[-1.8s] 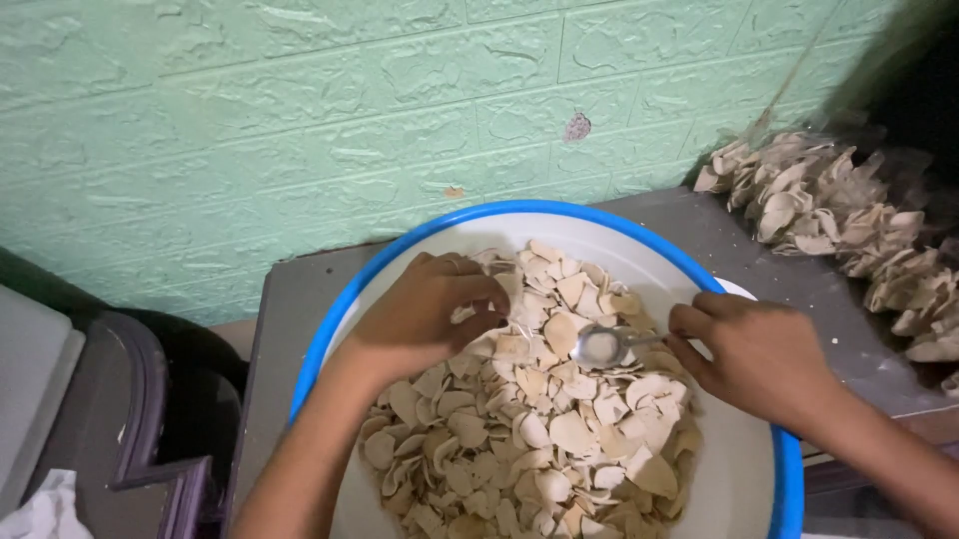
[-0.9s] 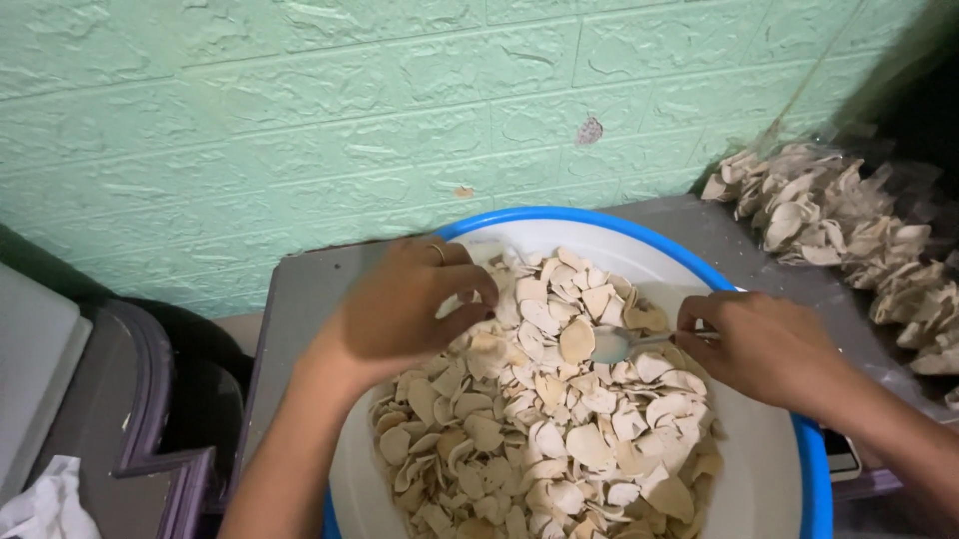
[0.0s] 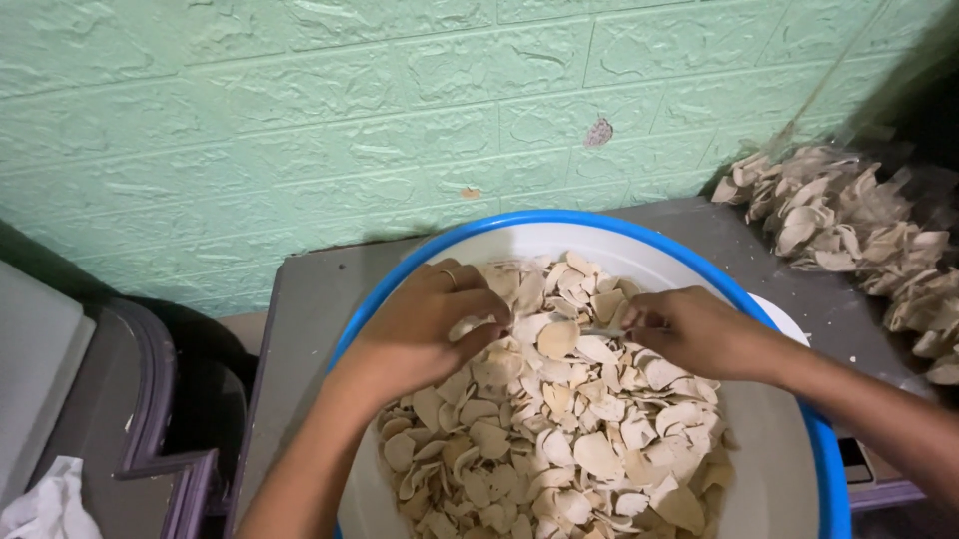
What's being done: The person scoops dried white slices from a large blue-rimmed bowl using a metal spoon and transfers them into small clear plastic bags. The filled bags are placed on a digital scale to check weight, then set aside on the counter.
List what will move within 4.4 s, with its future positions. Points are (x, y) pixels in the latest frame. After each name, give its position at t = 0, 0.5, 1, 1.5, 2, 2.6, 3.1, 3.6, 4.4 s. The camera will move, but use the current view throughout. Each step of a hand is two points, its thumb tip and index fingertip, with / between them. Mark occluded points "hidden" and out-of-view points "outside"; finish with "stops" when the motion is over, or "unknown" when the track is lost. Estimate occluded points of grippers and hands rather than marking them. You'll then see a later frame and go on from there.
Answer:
metal spoon: (596, 332) (595, 327) (576, 314) (626, 356) (598, 326) (639, 291) (613, 239) (633, 218) (701, 311)
small clear plastic bag of slices: (502, 311) (504, 310) (508, 307) (509, 305) (513, 299) (522, 303) (531, 305) (518, 302) (510, 291)
left hand: (506, 329)/(506, 326) (500, 334)/(507, 325) (503, 330)/(508, 321) (504, 328)/(511, 330) (512, 322)/(515, 319) (512, 318)/(522, 316) (517, 316)/(529, 314) (513, 311)/(523, 307) (500, 301)/(507, 297)
right hand: (631, 334)/(624, 335) (652, 328)/(635, 329) (632, 324)/(622, 322) (668, 344)/(682, 350) (632, 327)/(633, 326) (702, 295)/(698, 299) (659, 233)/(658, 226) (697, 216)/(698, 204) (751, 297)/(756, 297)

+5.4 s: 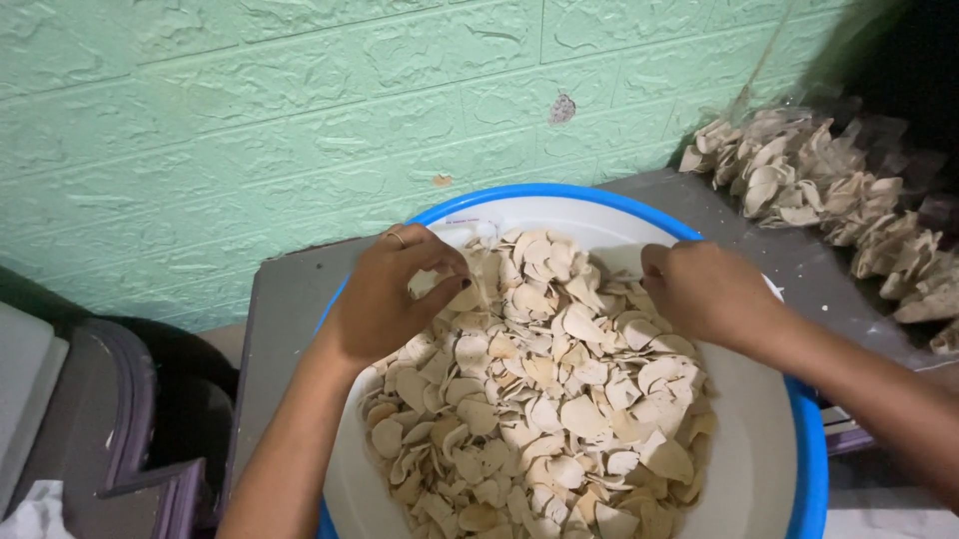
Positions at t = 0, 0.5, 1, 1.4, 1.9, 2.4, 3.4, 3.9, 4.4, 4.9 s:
metal spoon: (626, 277) (612, 280) (595, 224) (538, 204) (648, 254) (630, 285) (604, 278) (605, 206) (542, 208) (538, 149)
left hand: (463, 282)/(466, 273) (461, 282)/(470, 279) (470, 290)/(481, 280) (473, 288)/(482, 280) (469, 286)/(480, 280) (470, 284)/(480, 277) (471, 281)/(477, 276) (475, 280)/(486, 276) stops
right hand: (657, 276)/(651, 275) (647, 282)/(654, 285) (661, 228)/(664, 228) (586, 200)/(587, 192) (698, 234)/(698, 249) (674, 267)/(684, 289) (637, 281)/(632, 280) (656, 196)/(657, 198) (588, 184)/(601, 202) (595, 153)/(608, 147)

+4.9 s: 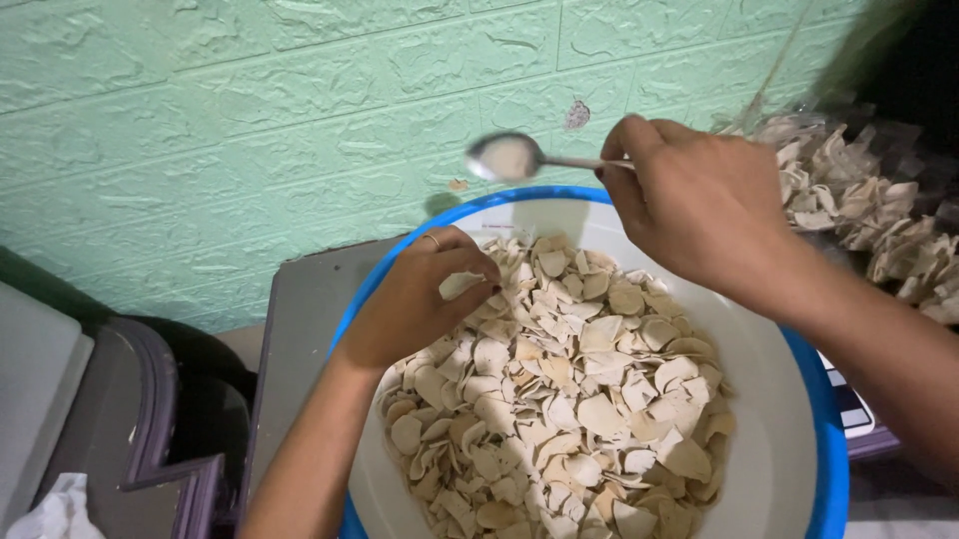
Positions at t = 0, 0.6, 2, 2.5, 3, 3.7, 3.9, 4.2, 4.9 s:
metal spoon: (551, 160) (470, 217) (625, 320) (623, 312) (624, 304) (709, 327) (691, 328) (644, 318) (641, 320)
small clear plastic bag of slices: (502, 275) (514, 274) (475, 243) (446, 224) (449, 221) (464, 230) (465, 232) (467, 236) (472, 238)
left hand: (495, 287)/(504, 281) (519, 286)/(488, 209) (494, 290)/(486, 234) (475, 263)/(475, 215) (477, 261)/(473, 211) (489, 263)/(487, 226) (489, 266)/(487, 228) (489, 273)/(488, 228) (494, 275)/(493, 232)
right hand: (608, 164)/(621, 158) (537, 263)/(545, 253) (687, 326)/(683, 320) (691, 318)/(683, 313) (693, 309)/(685, 306) (768, 334)/(775, 329) (748, 332)/(764, 327) (694, 323)/(703, 317) (687, 330)/(685, 335)

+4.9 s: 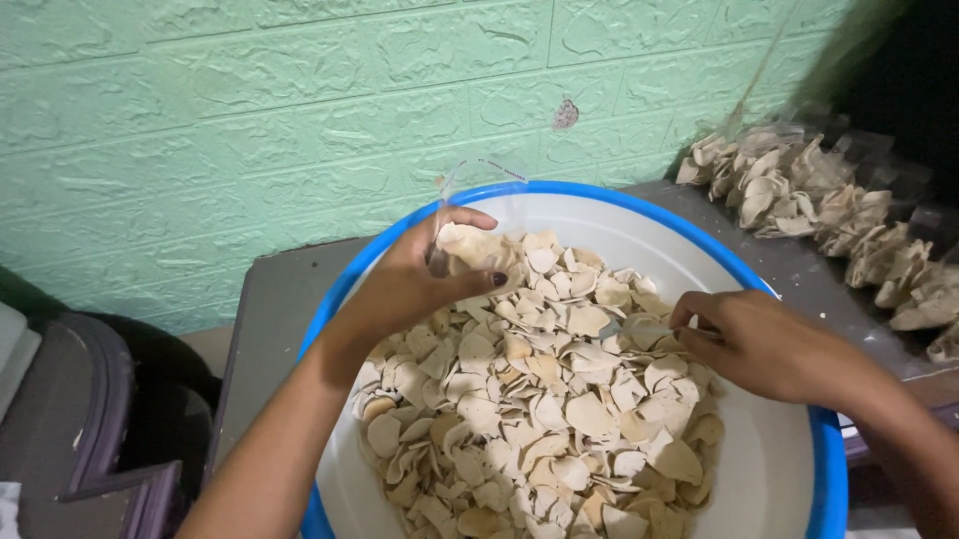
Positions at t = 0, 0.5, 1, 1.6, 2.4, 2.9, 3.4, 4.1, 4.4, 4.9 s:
metal spoon: (637, 326) (646, 302) (636, 212) (623, 96) (577, 142) outside (718, 246) (733, 227) (758, 232) (746, 234)
small clear plastic bag of slices: (478, 240) (480, 246) (500, 258) (493, 233) (527, 244) (855, 170) (720, 291) (711, 299) stops
left hand: (500, 277)/(497, 235) (501, 283)/(499, 243) (510, 307)/(510, 261) (507, 268)/(488, 213) (529, 313)/(524, 214) (459, 274)/(447, 224) (394, 284)/(335, 218) (398, 288)/(343, 216) stops
right hand: (682, 337)/(679, 341) (699, 316)/(691, 309) (730, 226)/(720, 210) (714, 163)/(687, 150) (578, 216)/(570, 239) (936, 150)/(906, 168) (739, 267)/(734, 290) (743, 263)/(728, 277) (775, 251)/(751, 268) (745, 253)/(745, 266)

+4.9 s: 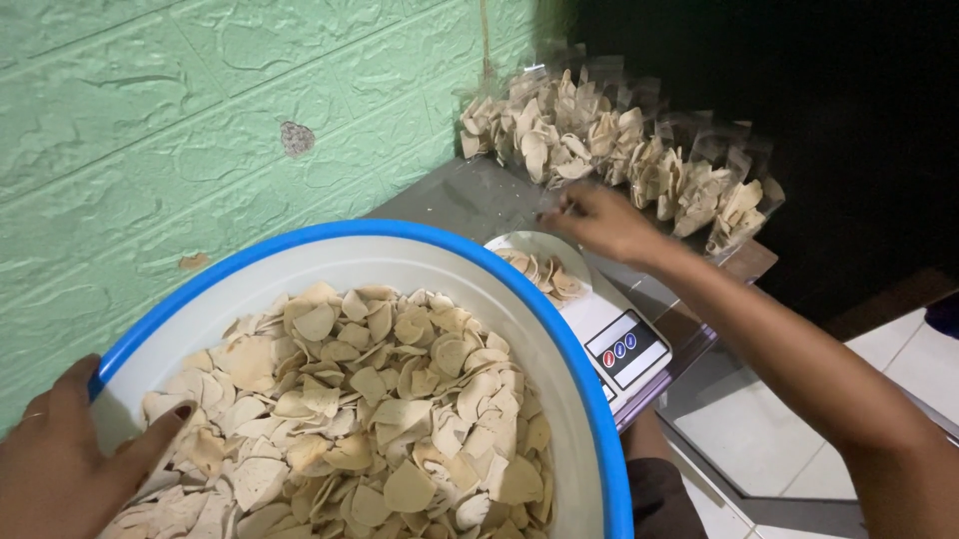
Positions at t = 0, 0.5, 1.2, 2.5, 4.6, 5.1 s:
metal spoon: (539, 195) (485, 222) (612, 121) (576, 133) (402, 392) (386, 392)
small clear plastic bag of slices: (539, 268) (528, 260) (593, 160) (591, 161) (478, 177) (478, 177)
right hand: (544, 215)/(552, 224) (511, 255)/(516, 262) (621, 169)/(621, 163) (582, 189)/(616, 139) (455, 377)/(445, 371) (431, 381)/(425, 373)

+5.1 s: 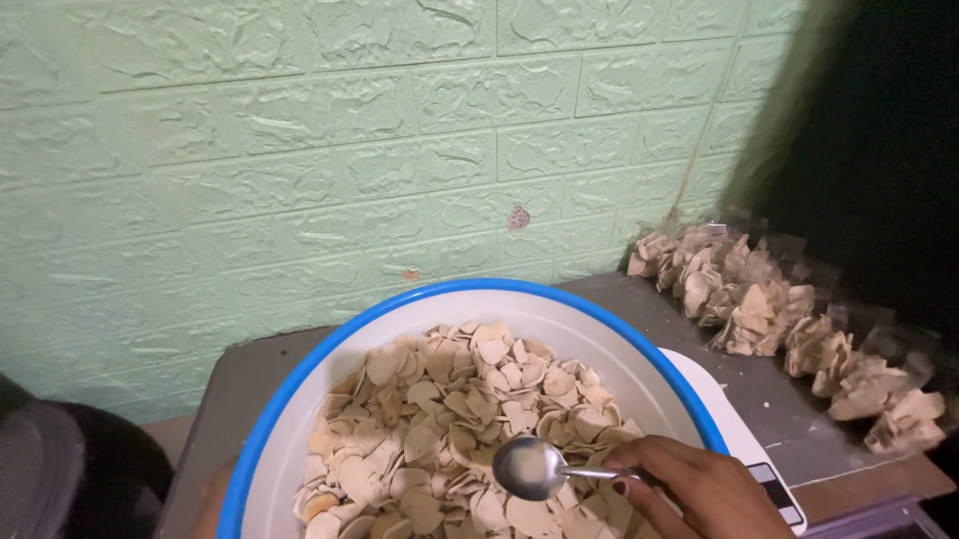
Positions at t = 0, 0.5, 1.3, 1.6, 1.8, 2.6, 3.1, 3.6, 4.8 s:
metal spoon: (566, 470) (568, 468) (567, 458) (572, 461) (580, 462) (516, 326) (557, 285) (550, 360) (534, 402)
small empty clear plastic bag: hidden hidden (291, 335) (461, 322) (463, 334) (517, 361) (525, 346) (528, 376) (569, 414)
right hand: (618, 480)/(605, 470) (621, 480)/(607, 468) (621, 471)/(606, 459) (623, 472)/(610, 461) (632, 473)/(620, 460) (554, 378)/(543, 342) (565, 345)/(562, 340) (562, 392)/(551, 390) (557, 428)/(542, 372)

